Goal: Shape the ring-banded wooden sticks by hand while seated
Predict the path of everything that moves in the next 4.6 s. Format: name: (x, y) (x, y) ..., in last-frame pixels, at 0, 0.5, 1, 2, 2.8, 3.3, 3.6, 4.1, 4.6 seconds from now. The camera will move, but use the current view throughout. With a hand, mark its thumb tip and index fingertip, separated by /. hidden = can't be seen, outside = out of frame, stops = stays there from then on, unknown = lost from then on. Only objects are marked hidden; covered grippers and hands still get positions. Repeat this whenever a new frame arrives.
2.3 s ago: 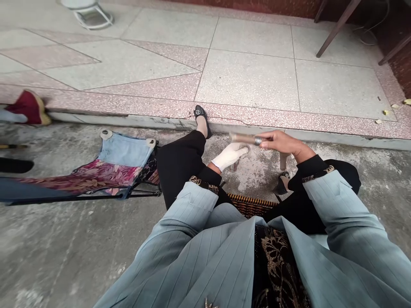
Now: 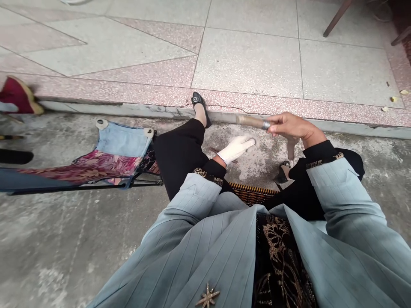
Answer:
bent wooden stick with metal ring band: (266, 126) (265, 138) (265, 130) (263, 129) (263, 132) (268, 136) (267, 152) (268, 128) (269, 124)
right hand: (268, 133)/(261, 132) (268, 143)/(268, 143) (270, 134)/(268, 136) (267, 134)/(262, 134) (268, 137)/(261, 135) (271, 141)/(271, 139) (273, 154)/(266, 153) (271, 133)/(271, 132) (271, 132)/(263, 128)

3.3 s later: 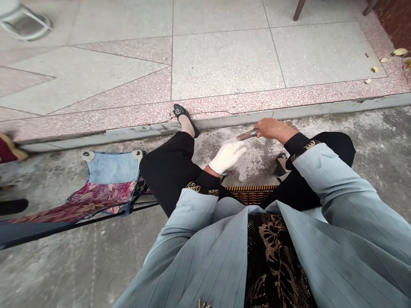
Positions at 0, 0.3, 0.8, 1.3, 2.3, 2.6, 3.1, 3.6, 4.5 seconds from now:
bent wooden stick with metal ring band: (254, 133) (255, 149) (252, 125) (250, 122) (247, 117) (255, 141) (246, 115) (247, 130) (249, 122)
left hand: (245, 148)/(245, 151) (238, 140)/(240, 145) (249, 151)/(249, 154) unknown
right hand: (258, 137)/(258, 135) (261, 151)/(254, 150) (257, 129)/(256, 128) (253, 129)/(245, 127) (249, 123)/(246, 122) (260, 143)/(260, 143) (250, 123)/(246, 121) (251, 137)/(241, 132) (253, 132)/(245, 127)

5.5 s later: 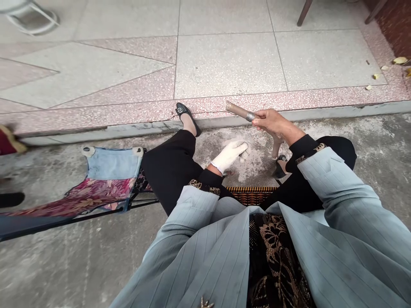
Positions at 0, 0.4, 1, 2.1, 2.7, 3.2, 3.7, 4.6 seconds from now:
bent wooden stick with metal ring band: (250, 117) (261, 145) (253, 130) (260, 144) (255, 124) (252, 136) (254, 132) (258, 156)
right hand: (253, 123)/(248, 121) (267, 145)/(264, 145) (258, 134)/(256, 132) (265, 146)/(263, 146) (258, 128)/(257, 127) (257, 142)/(250, 140) (259, 135)/(259, 133) (259, 153)/(257, 150)

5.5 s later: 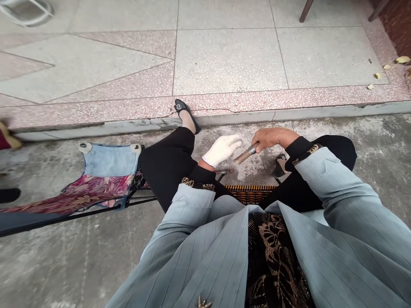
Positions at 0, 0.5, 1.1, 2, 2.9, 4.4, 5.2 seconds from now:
bent wooden stick with metal ring band: (252, 150) (251, 126) (251, 151) (250, 131) (251, 118) (253, 145) (250, 149)
left hand: (241, 143)/(242, 145) (250, 150)/(251, 153) (245, 143)/(245, 145) (247, 142)/(249, 145) (248, 143)/(249, 148) (246, 143)/(247, 146) (243, 144)/(244, 145)
right hand: (257, 151)/(256, 151) (254, 131)/(255, 130) (259, 153)/(251, 152) (253, 136)/(250, 135) (253, 126)/(250, 126) (259, 148)/(252, 146) (257, 152)/(253, 151)

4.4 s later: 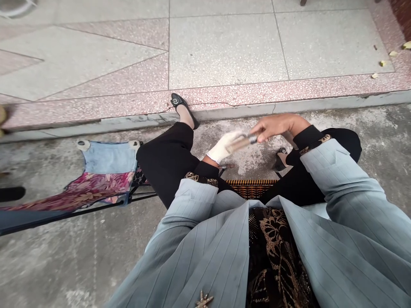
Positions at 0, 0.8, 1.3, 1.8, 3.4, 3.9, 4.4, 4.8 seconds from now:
bent wooden stick with metal ring band: (252, 139) (250, 143) (250, 122) (250, 107) (252, 116) (252, 125) (252, 129) (255, 132)
right hand: (259, 142)/(252, 140) (257, 146)/(252, 145) (254, 128)/(254, 126) (251, 118)/(252, 118) (253, 128)/(249, 127) (257, 129)/(258, 128) (256, 136)/(253, 135) (259, 136)/(260, 135)

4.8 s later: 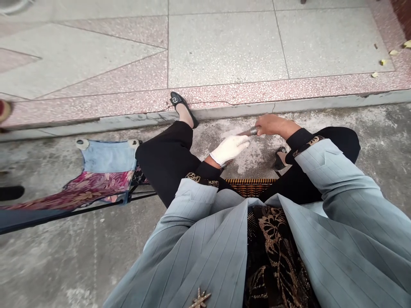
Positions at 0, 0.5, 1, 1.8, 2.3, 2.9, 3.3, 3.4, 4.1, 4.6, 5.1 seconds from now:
bent wooden stick with metal ring band: (254, 131) (252, 104) (252, 145) (251, 126) (248, 113) (253, 143) (247, 120) (247, 110) (251, 127) stops
left hand: (248, 143)/(248, 146) (246, 139)/(245, 144) (241, 138)/(243, 139) (243, 142)/(243, 144) (241, 136)/(242, 141) (239, 137)/(240, 140) (242, 134)/(243, 138) (246, 138)/(246, 144) (241, 133)/(242, 138) (249, 144)/(248, 148) (243, 134)/(244, 139)
right hand: (258, 135)/(259, 134) (252, 112)/(255, 114) (257, 146)/(254, 145) (255, 131)/(254, 128) (251, 123)/(247, 120) (260, 145)/(256, 145) (251, 127)/(242, 122) (250, 118)/(245, 113) (255, 134)/(247, 131) (256, 130)/(257, 128) (257, 132)/(247, 129)

